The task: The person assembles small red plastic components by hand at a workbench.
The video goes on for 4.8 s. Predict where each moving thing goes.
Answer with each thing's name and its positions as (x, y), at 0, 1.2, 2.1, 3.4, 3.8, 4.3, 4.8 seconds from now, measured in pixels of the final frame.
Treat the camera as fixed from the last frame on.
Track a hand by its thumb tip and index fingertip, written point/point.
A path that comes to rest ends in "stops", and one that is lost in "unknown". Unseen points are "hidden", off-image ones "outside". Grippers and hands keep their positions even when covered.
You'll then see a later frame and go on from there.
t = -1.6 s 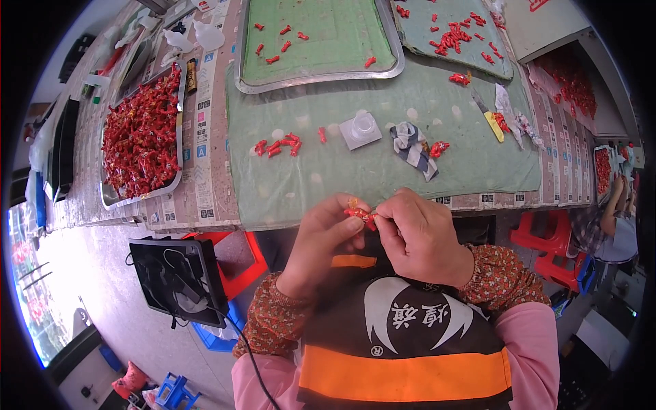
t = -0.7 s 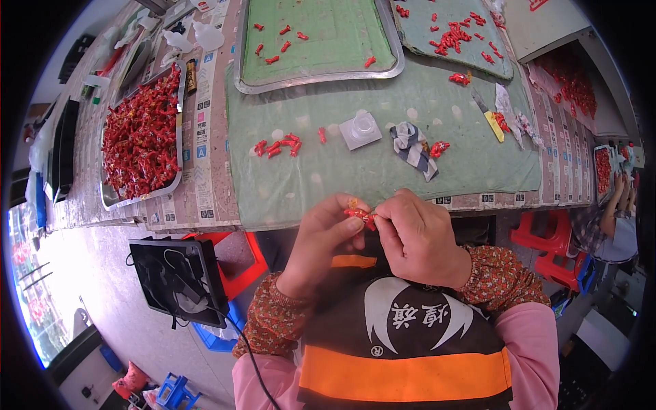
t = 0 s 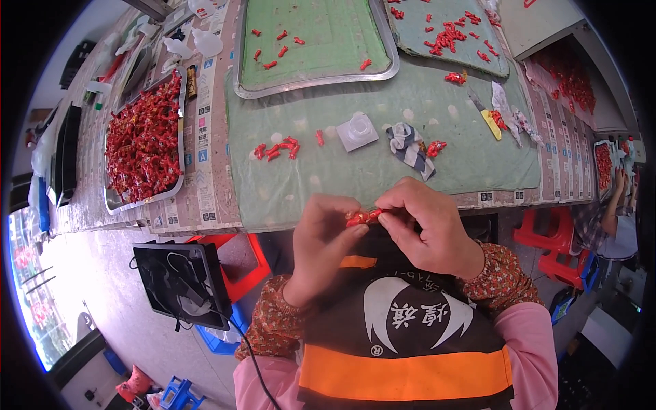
red and gold plastic figurine: (362, 217) (364, 230) (195, 153) hidden hidden hidden hidden
red and gold plastic figurine: (455, 78) (455, 78) (455, 78) (456, 76) (397, 195) (357, 203) (344, 197)
left hand: (363, 227)/(355, 209) (354, 245)/(362, 245) (203, 158)/(194, 155) (311, 196)/(312, 189) (387, 218)/(382, 181) (358, 212)/(357, 198) (344, 206)/(341, 194)
right hand: (388, 216)/(388, 206) (382, 234)/(384, 229) (416, 185)/(408, 168) (460, 87)/(460, 76) (410, 202)/(406, 192) (436, 68)/(437, 67) (432, 45)/(434, 47)

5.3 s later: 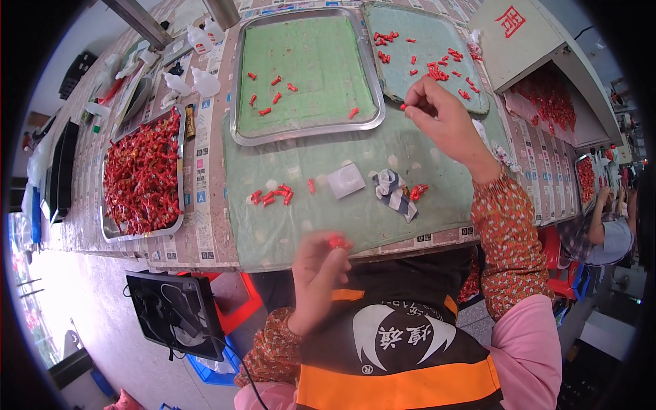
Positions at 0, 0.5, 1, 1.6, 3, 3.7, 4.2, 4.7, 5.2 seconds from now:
red and gold plastic figurine: (339, 243) (338, 239) (329, 237) (329, 239) (343, 251) (351, 258) (357, 263) stops
small red plastic limb piece: (403, 107) (381, 177) (358, 173) (363, 175) (348, 247) (352, 253) hidden hidden hidden
left hand: (337, 248)/(336, 237) (338, 245)/(338, 228) (330, 240)/(335, 224) (334, 242)/(335, 226) (343, 255)/(329, 243) (342, 256)/(335, 255) (346, 260)/(346, 260) stops
right hand: (410, 110)/(413, 104) (389, 181)/(388, 176) (370, 173)/(370, 168) (373, 175)/(374, 172) (356, 248)/(357, 242) (358, 257)/(363, 253) (359, 259)/(367, 257) (358, 261)/(365, 258) (359, 260)/(366, 252)

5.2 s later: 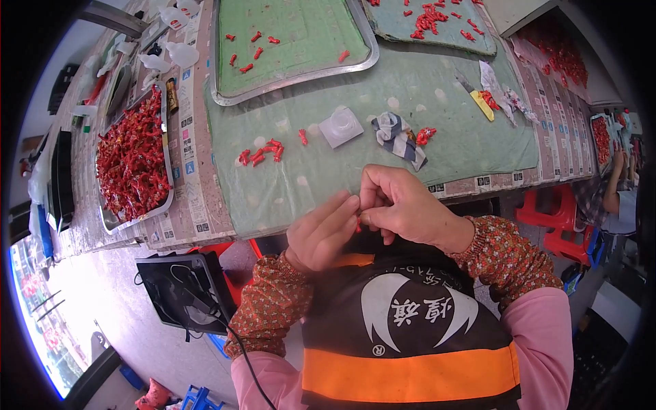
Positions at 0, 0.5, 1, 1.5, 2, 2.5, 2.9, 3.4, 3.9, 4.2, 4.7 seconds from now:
red and gold plastic figurine: (358, 224) (358, 225) (356, 217) (351, 197) (351, 196) (353, 198) (353, 197) (318, 177) (315, 181) (306, 197) (290, 214)
left hand: (349, 221)/(350, 219) (348, 217)/(348, 219) (351, 214)/(350, 212) (348, 207)/(339, 195) (347, 203)/(344, 196) (348, 204)/(345, 197) (347, 203)/(346, 197) (320, 186)/(315, 173) (307, 187)/(307, 167) (300, 203)/(296, 184) (283, 220)/(280, 202)
right hand: (364, 218)/(371, 208) (363, 218)/(371, 208) (359, 209)/(369, 202) (374, 197)/(371, 187) (370, 193)/(367, 188) (367, 196)/(367, 194) (366, 195)/(366, 192) (379, 109)/(379, 107) (335, 47)/(334, 43) (305, 119)/(297, 112) (290, 164)/(286, 155)

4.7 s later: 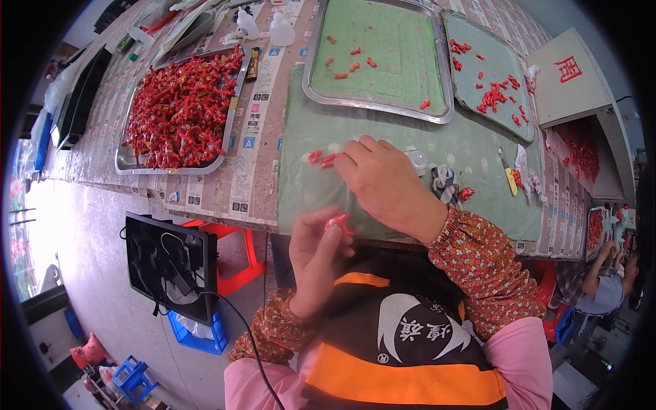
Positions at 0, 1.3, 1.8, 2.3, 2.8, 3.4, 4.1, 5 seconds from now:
red and gold plastic figurine: (340, 223) (386, 241) (386, 243) (388, 243) (386, 244) (384, 240) (382, 224) (389, 221)
small red plastic limb piece: hidden (390, 223) (394, 227) (393, 229) (402, 228) (410, 219) (422, 162) (433, 180)
left hand: (333, 227)/(332, 210) (384, 234)/(383, 231) (380, 234)/(380, 230) (382, 236)/(384, 230) (379, 233)/(381, 234) (389, 238)/(384, 227) (377, 228)/(375, 213) (385, 223)/(383, 208)
right hand: (353, 179)/(351, 169) (401, 233)/(399, 223) (405, 227)/(400, 228) (404, 230)/(403, 227) (411, 226)/(405, 228) (418, 220)/(416, 219) (431, 170)/(430, 157) (444, 178)/(437, 181)

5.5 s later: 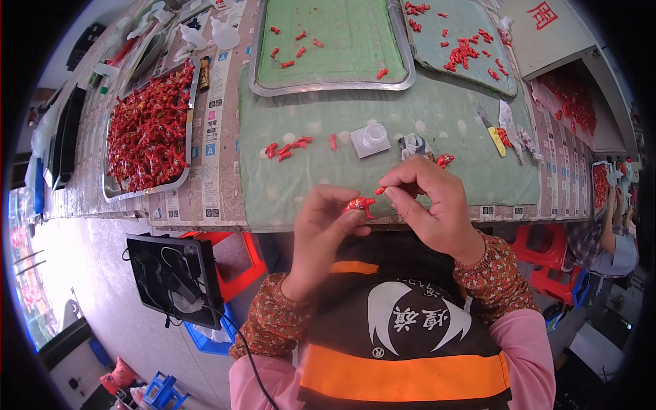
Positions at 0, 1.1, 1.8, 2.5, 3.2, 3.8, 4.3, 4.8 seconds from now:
red and gold plastic figurine: (360, 205) (360, 215) (365, 222) (367, 221) (366, 220) (363, 215) (358, 208) (355, 208)
small red plastic limb piece: (380, 191) (374, 213) (377, 221) (377, 220) (375, 219) (376, 201) (368, 200) (365, 203)
left hand: (355, 213)/(352, 195) (360, 223)/(359, 205) (363, 227)/(364, 213) (366, 226)/(366, 214) (366, 224)/(366, 212) (350, 209)/(354, 200) (365, 226)/(358, 196) (359, 215)/(351, 196)
right hand: (394, 190)/(390, 182) (387, 212)/(384, 203) (393, 226)/(389, 216) (391, 224)/(392, 219) (389, 222)/(390, 217) (387, 207)/(375, 193) (381, 198)/(377, 190) (375, 200)/(372, 195)

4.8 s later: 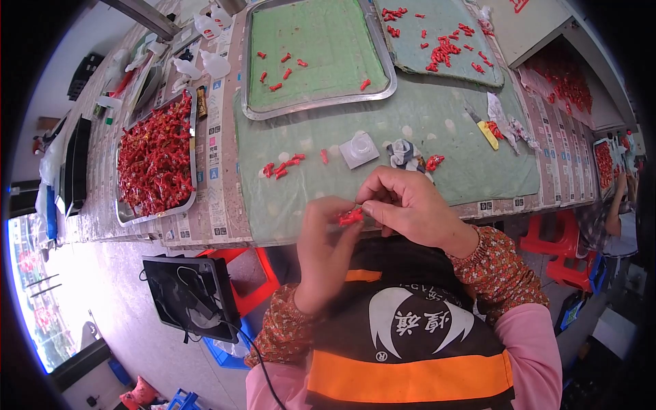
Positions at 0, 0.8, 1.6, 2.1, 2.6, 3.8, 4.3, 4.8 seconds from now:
left hand: (356, 223)/(346, 206) (336, 217)/(348, 212) (335, 220)/(347, 219) (337, 220)/(347, 219) (336, 221)/(348, 219) (337, 220)/(347, 219) (341, 224)/(347, 219) (341, 232)/(344, 230)
right hand: (367, 207)/(365, 203) (369, 218)/(365, 207) (366, 222)/(369, 216) (366, 222)/(369, 216) unknown

